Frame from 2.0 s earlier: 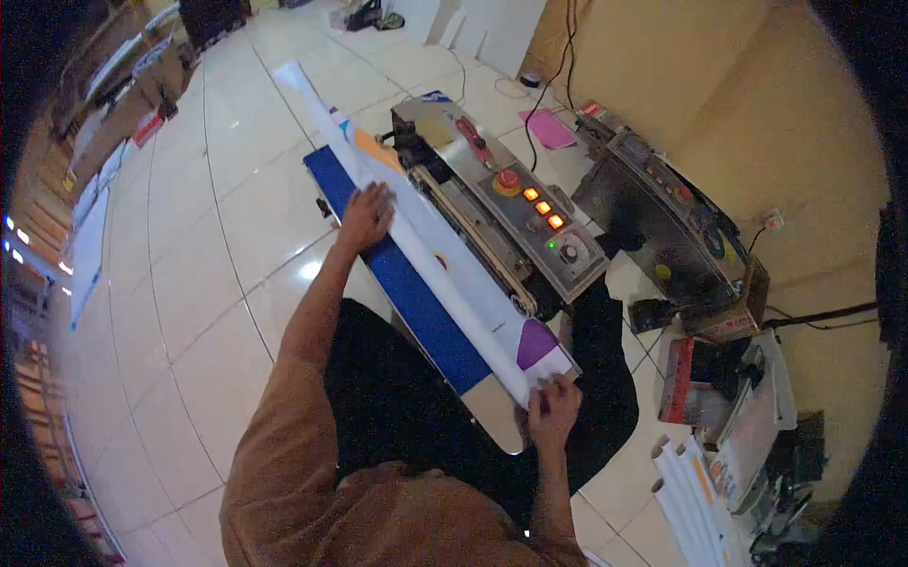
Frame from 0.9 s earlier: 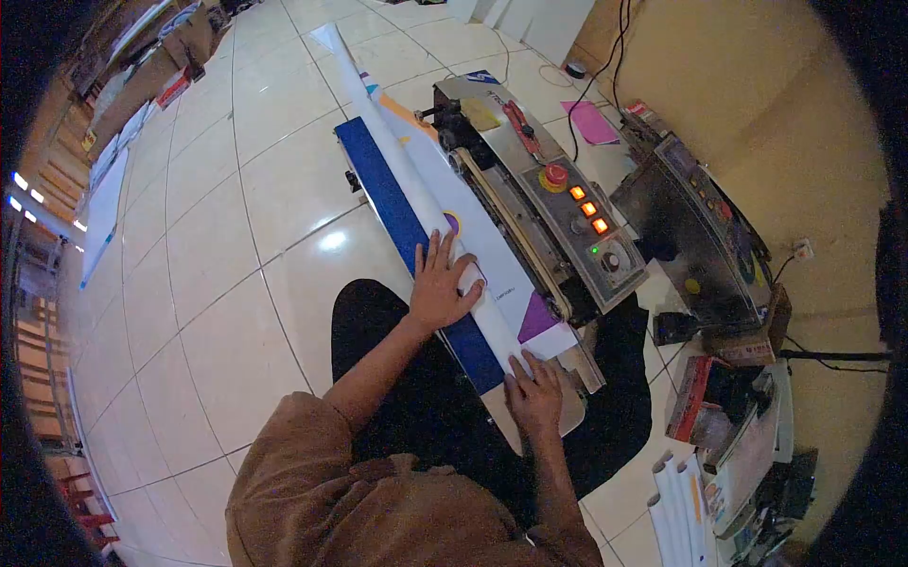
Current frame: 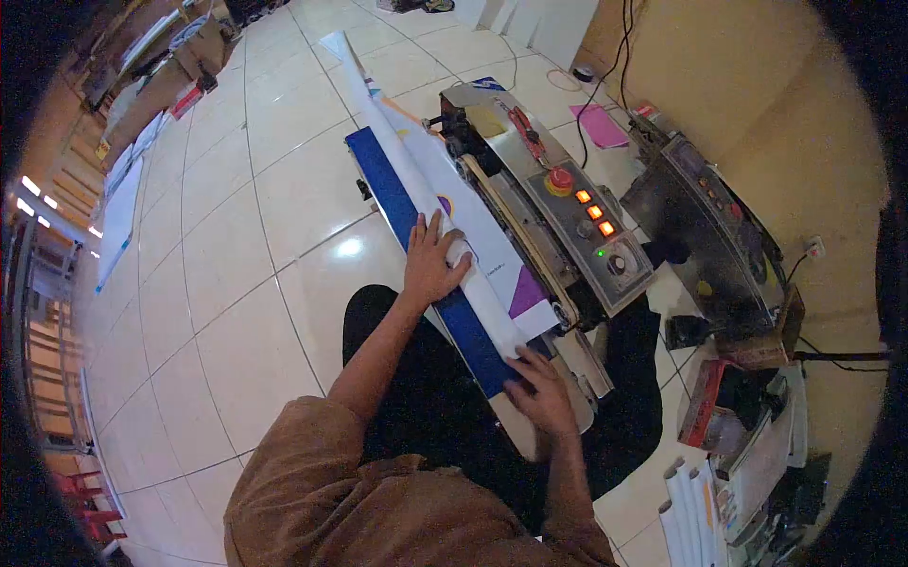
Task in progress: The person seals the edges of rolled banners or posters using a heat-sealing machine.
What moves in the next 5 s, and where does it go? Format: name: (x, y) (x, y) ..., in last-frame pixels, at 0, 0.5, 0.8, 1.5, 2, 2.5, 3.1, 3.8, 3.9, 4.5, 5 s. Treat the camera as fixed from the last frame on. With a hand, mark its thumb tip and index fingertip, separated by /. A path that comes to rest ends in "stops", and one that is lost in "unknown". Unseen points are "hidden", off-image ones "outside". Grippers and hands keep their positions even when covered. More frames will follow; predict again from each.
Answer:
rolled white printed banner: (420, 191) (417, 175) (416, 164) (399, 153) (392, 146) (388, 135) (381, 123) (372, 113) (369, 109) (366, 105) (360, 95)
left hand: (467, 256)/(459, 233) (459, 241)/(451, 220) (453, 233)/(448, 213) (435, 202)/(414, 175) (427, 188)/(408, 163) (420, 176)/(402, 151) (412, 162)/(396, 137) (405, 150)/(401, 146) (418, 160)/(402, 149) (421, 163)/(398, 145) (387, 150)/(369, 152)
right hand: (516, 377)/(517, 355) (666, 379)/(667, 376) (653, 377)/(655, 370) stops

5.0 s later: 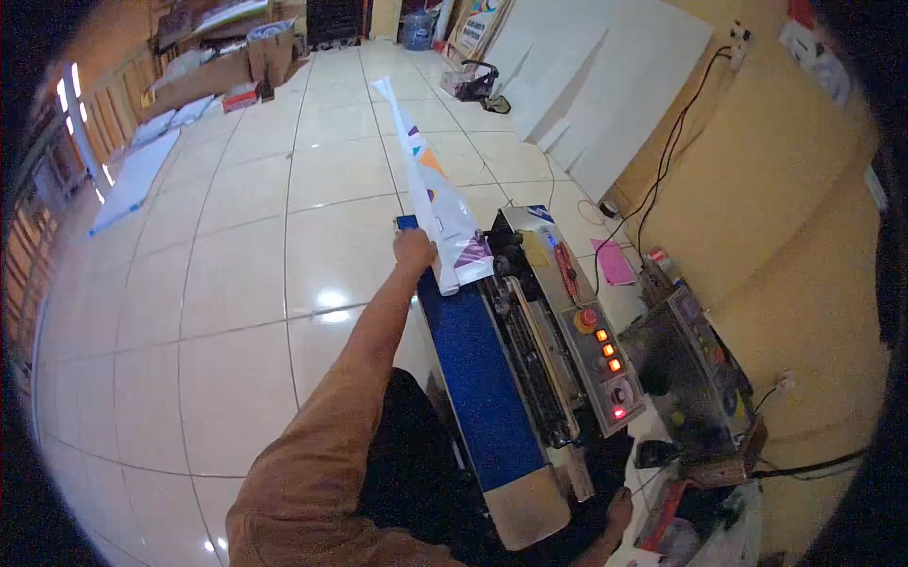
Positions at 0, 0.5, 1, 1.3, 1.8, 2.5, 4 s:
rolled white printed banner: (428, 184) (423, 173) (313, 254) (317, 232) (340, 263) (291, 261) (309, 298)
left hand: (437, 246)/(418, 241) (426, 241)/(418, 243) (258, 376)/(258, 371) (267, 336)/(258, 320) (329, 406)/(316, 380) (252, 394)/(235, 378) (271, 403)/(252, 386)

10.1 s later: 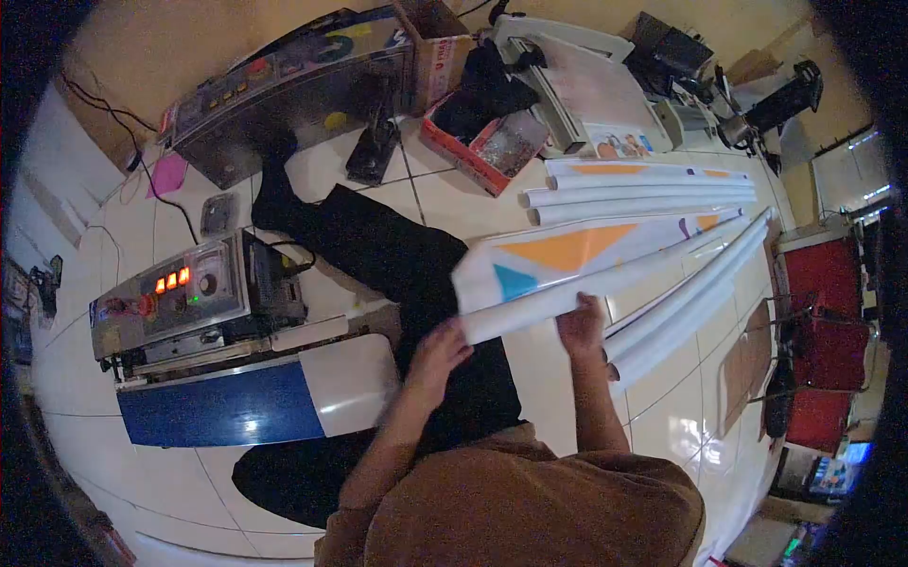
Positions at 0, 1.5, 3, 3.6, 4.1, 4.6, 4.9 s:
rolled white printed banner: (617, 262) (577, 314) (510, 349) (504, 363) (506, 366) (529, 332) (535, 323)
left hand: (451, 326)/(462, 323) (333, 375)/(339, 377) (280, 394)/(276, 380) (286, 405)/(276, 396) (301, 397)/(296, 388) (291, 375)/(292, 374) (296, 365)/(298, 363)
right hand: (583, 294)/(574, 279) (623, 301)/(611, 299) (415, 346)/(404, 318) (325, 395)/(320, 371) (328, 392)/(325, 375) (442, 345)/(437, 329) (453, 333)/(448, 317)

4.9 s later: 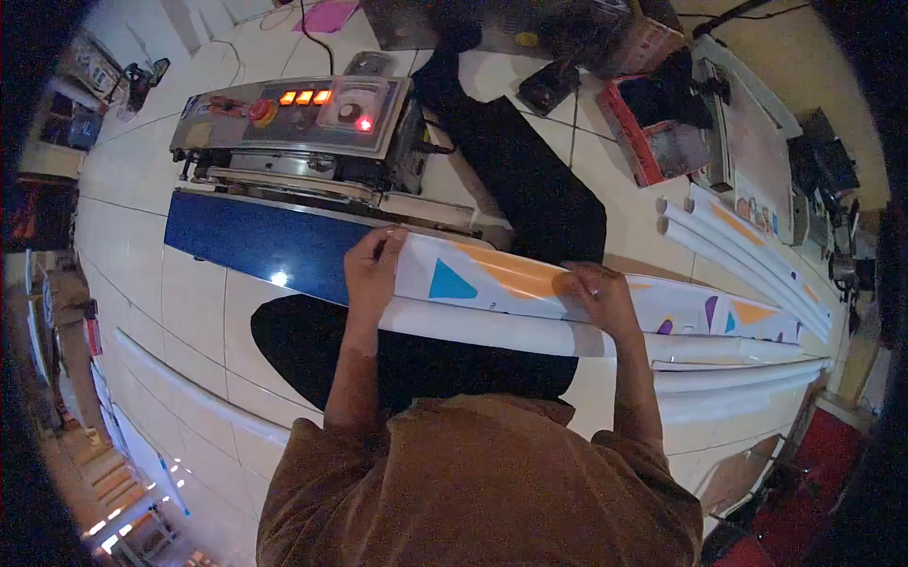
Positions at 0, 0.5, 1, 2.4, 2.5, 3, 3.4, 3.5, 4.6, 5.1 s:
rolled white printed banner: (645, 315) (638, 317) (645, 315) (631, 319) (633, 316) (626, 313) (590, 302) (584, 302) (552, 295) (543, 287)
left hand: (402, 233)/(402, 232) (402, 236)/(402, 232) (405, 232)/(405, 229) (410, 214)/(409, 213) (412, 214)/(411, 212) (417, 217)/(407, 209) (382, 220)/(367, 229) (376, 218)/(358, 227) (476, 269)/(443, 222) (446, 256)/(429, 215)
right hand: (564, 283)/(566, 266) (444, 260)/(441, 239) (575, 281)/(568, 266) (540, 264)/(540, 249) (567, 270)/(567, 261) (584, 254)/(583, 261) (558, 242)/(560, 248) (551, 238)/(553, 243) (515, 227)/(516, 220) (584, 255)/(580, 241)

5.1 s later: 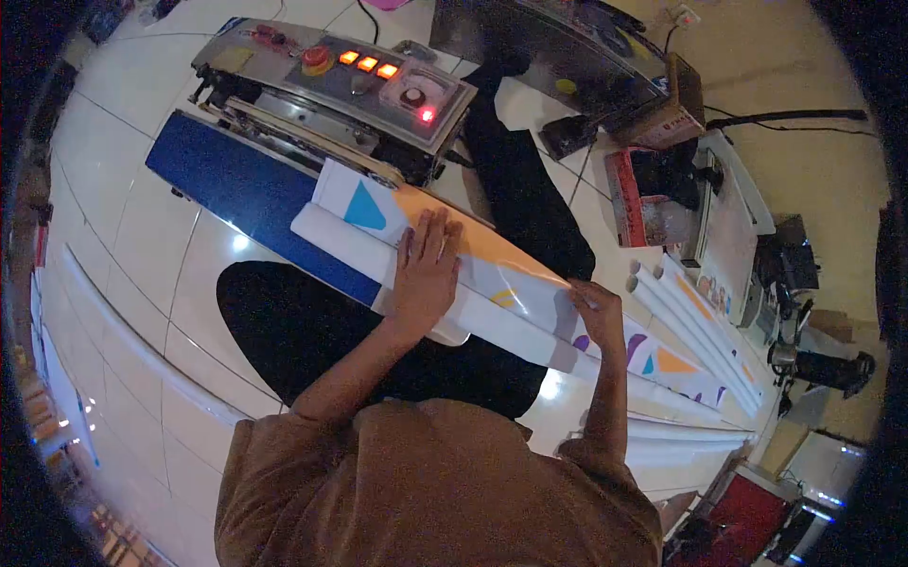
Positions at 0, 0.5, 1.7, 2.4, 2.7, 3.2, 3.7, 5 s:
rolled white printed banner: (536, 315) (526, 304) (506, 291) (463, 280) (485, 282) (478, 280) (467, 274) (429, 268)
left hand: (457, 264)/(455, 222) (497, 280)/(479, 231) (487, 302)/(485, 268) (488, 308)/(487, 272) (484, 305)/(488, 267) (467, 297)/(473, 257) (492, 289)/(472, 234) (489, 319)/(492, 280)
right hand: (573, 294)/(572, 281) (574, 295)/(573, 282) (571, 287)/(573, 281) (575, 285)/(575, 283) (568, 279)/(570, 279) (565, 290)/(566, 277) (554, 272)/(553, 266) (576, 290)/(576, 280)

